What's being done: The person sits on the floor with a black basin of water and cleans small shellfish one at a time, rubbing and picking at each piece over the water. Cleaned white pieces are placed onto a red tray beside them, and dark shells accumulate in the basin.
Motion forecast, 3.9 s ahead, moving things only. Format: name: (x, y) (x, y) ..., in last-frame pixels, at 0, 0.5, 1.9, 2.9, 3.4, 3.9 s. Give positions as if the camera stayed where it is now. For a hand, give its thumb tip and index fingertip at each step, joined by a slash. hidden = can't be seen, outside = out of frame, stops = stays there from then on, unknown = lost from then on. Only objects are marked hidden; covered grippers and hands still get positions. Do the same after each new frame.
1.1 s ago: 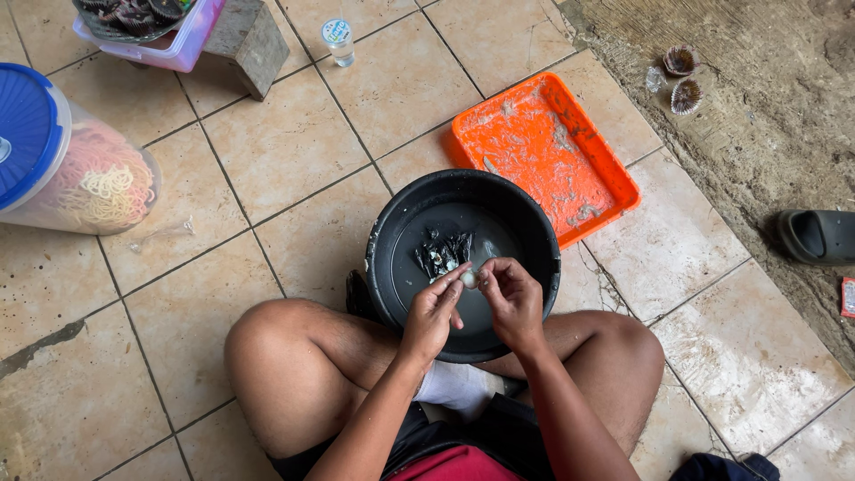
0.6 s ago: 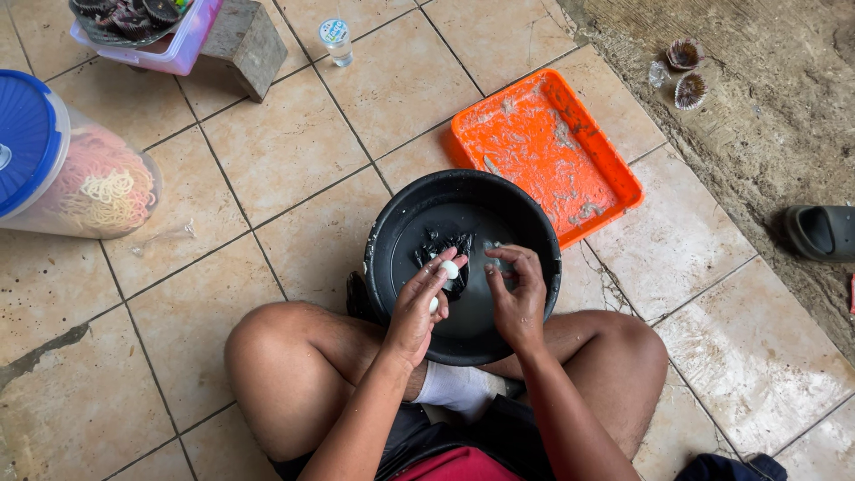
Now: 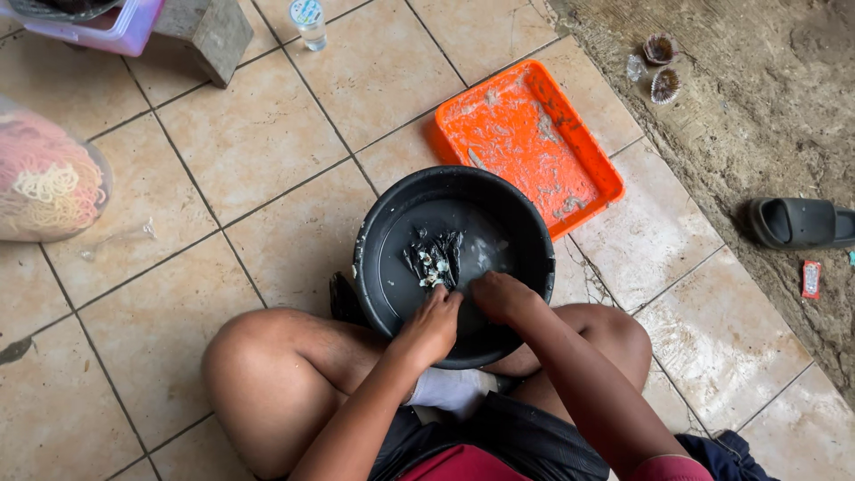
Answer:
left hand: (447, 309)/(455, 293) (529, 295)/(512, 237) (407, 265)/(404, 250) (405, 264)/(404, 252) (405, 264)/(405, 253) (431, 276)/(427, 262)
right hand: (480, 293)/(479, 289) (515, 247)/(492, 257) (445, 326)/(441, 321) (446, 339)/(441, 328) (459, 330)/(456, 309) (455, 340)/(451, 332)

